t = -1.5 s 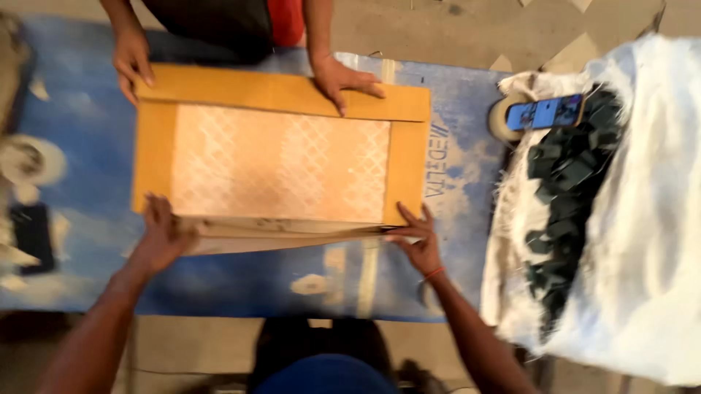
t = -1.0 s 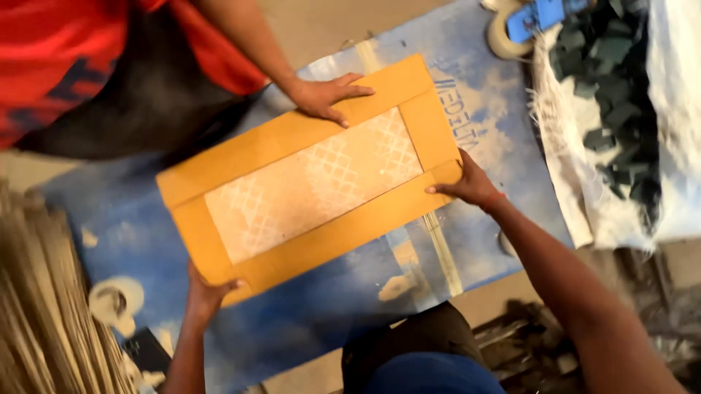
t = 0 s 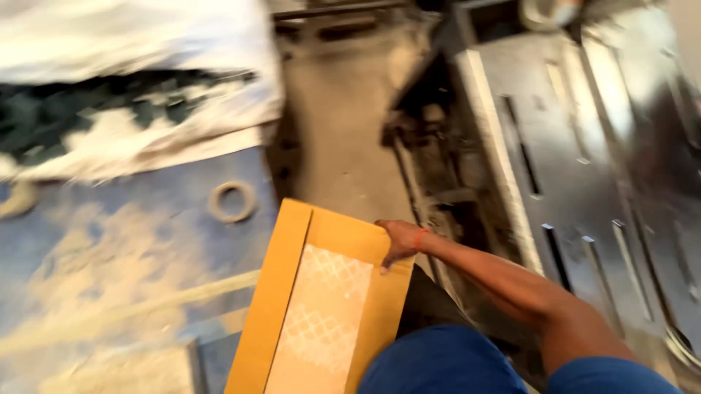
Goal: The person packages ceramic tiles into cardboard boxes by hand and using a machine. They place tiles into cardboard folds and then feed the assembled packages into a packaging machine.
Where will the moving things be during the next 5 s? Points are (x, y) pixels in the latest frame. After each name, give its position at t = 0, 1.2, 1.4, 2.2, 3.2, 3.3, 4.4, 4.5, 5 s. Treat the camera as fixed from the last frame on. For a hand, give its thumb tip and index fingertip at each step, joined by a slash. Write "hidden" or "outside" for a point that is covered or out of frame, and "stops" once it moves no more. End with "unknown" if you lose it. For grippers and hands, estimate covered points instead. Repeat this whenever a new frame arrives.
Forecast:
yellow cardboard box of tiles: (320, 334) (575, 205) (571, 211) (577, 215) (663, 176) (681, 175) (659, 148) (646, 140) hidden
left hand: (67, 303)/(103, 295) (455, 196)/(450, 158) (456, 196)/(449, 160) (430, 198)/(395, 185) (524, 159)/(470, 162) (526, 157)/(462, 160) (334, 250)/(325, 249) (319, 261)/(312, 258) (257, 274)/(251, 274)
right hand: (385, 272)/(375, 228) (555, 244)/(593, 262) (561, 246)/(598, 263) (549, 260)/(583, 273) (643, 223)/(671, 237) (618, 232)/(663, 245) (577, 212)/(613, 228) (526, 203)/(566, 214) (162, 82)/(126, 68)

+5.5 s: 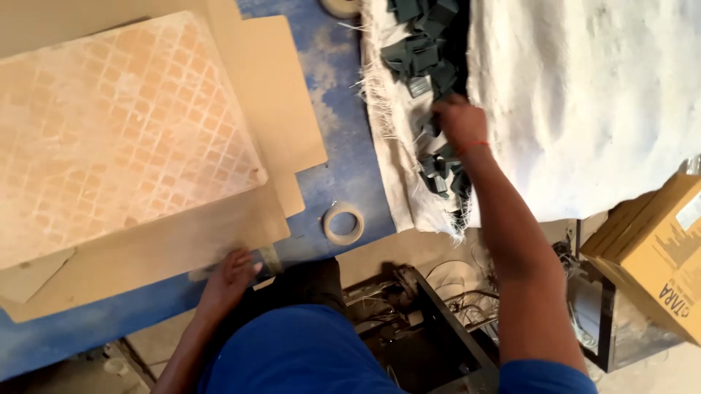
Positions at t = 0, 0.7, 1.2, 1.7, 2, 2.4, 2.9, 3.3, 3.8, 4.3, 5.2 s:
yellow cardboard box of tiles: (109, 142) (109, 142) (109, 142) (109, 142) (109, 142) (109, 142) (101, 142) (57, 152) (60, 172) (69, 160) (90, 167)
dark green plastic corner protector: hidden (172, 327) outside (0, 241) outside outside hidden hidden hidden hidden hidden
dark green plastic corner protector: (440, 109) (184, 316) outside (288, 198) (287, 159) (295, 158) hidden hidden hidden hidden hidden
left hand: (257, 266)/(246, 250) (165, 322)/(183, 290) outside outside outside outside (1, 245)/outside (13, 223)/outside (18, 246)/outside (47, 306)/outside outside
right hand: (440, 117)/(431, 118) (181, 317)/(171, 305) outside (282, 209)/(293, 199) (287, 160)/(291, 156) (296, 166)/(334, 166) (279, 173)/(289, 157) (247, 198)/(241, 178) (290, 215)/(264, 197) (254, 200)/(255, 166) (232, 183)/(266, 144)

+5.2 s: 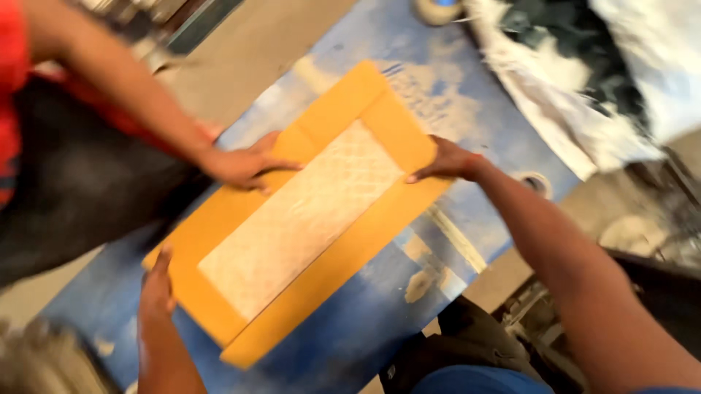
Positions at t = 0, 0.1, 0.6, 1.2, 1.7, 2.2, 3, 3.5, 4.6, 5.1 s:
yellow cardboard box of tiles: (300, 217) (297, 216) (417, 316) outside outside outside outside outside outside outside
right hand: (409, 180)/(414, 145) (407, 179)/(410, 144) (481, 319)/(488, 277) outside outside outside outside outside outside outside

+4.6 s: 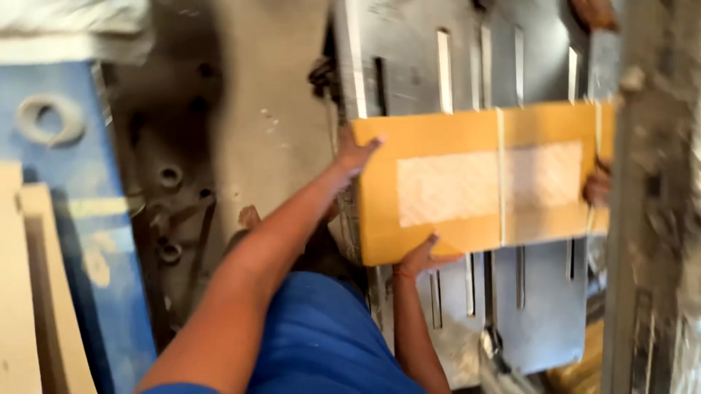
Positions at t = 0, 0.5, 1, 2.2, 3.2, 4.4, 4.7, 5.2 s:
yellow cardboard box of tiles: (487, 184) (496, 163) (431, 117) hidden hidden hidden hidden hidden
yellow cardboard box of tiles: (27, 301) (27, 301) (27, 301) (27, 301) (27, 301) (27, 301) (27, 301) outside
dark green plastic corner protector: hidden hidden hidden outside outside (80, 387) (73, 392) (81, 375)
dark green plastic corner protector: hidden hidden hidden outside (0, 243) outside outside outside
left hand: (383, 138)/(358, 124) (217, 181)/(201, 168) (172, 219)/(155, 201) outside outside (77, 392)/(83, 388) outside (78, 376)/outside
right hand: (436, 230)/(465, 248) (467, 207)/(493, 229) (328, 173)/(354, 164) outside outside outside (1, 129)/(0, 92) outside

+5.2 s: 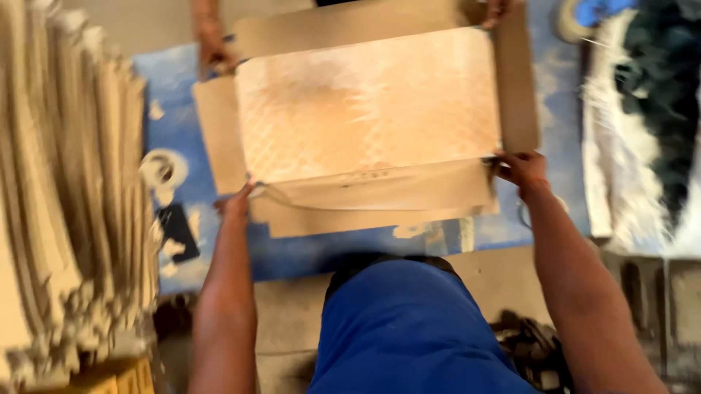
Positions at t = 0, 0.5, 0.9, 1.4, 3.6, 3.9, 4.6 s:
yellow cardboard box of tiles: (367, 109) (378, 107) (374, 108) (355, 115) (403, 288) (468, 386) outside
left hand: (253, 184)/(212, 207) (260, 181)/(234, 201) (261, 182)/(252, 182) (270, 173)/(237, 184) unknown
right hand: (498, 152)/(503, 151) (504, 151)/(509, 148) (505, 152)/(510, 149) (485, 177)/(480, 157) (453, 352)/(475, 334) outside outside

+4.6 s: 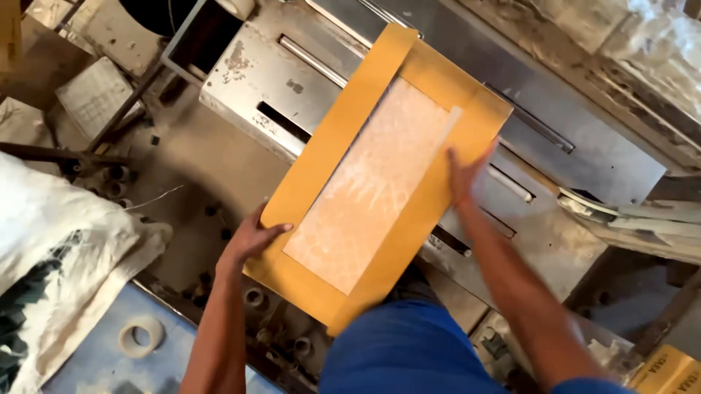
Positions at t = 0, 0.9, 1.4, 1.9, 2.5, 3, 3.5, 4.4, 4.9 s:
yellow cardboard box of tiles: (372, 184) (373, 186) (375, 190) (377, 188) (417, 127) (440, 88) (438, 65) hidden hidden
left hand: (286, 232)/(271, 206) (297, 226)/(282, 196) (301, 232)/(278, 200) (265, 254)/(266, 248) (308, 171)/(312, 169) (336, 144)/(291, 162) (350, 189)/(340, 183) (216, 359)/(220, 353) outside/(39, 393)
right hand: (449, 151)/(497, 137) (424, 183)/(473, 170) (428, 181)/(476, 167) (414, 217)/(456, 203) (468, 138)/(513, 127) (440, 170)/(480, 156) (445, 139)/(479, 127) (60, 323)/(39, 321) outside

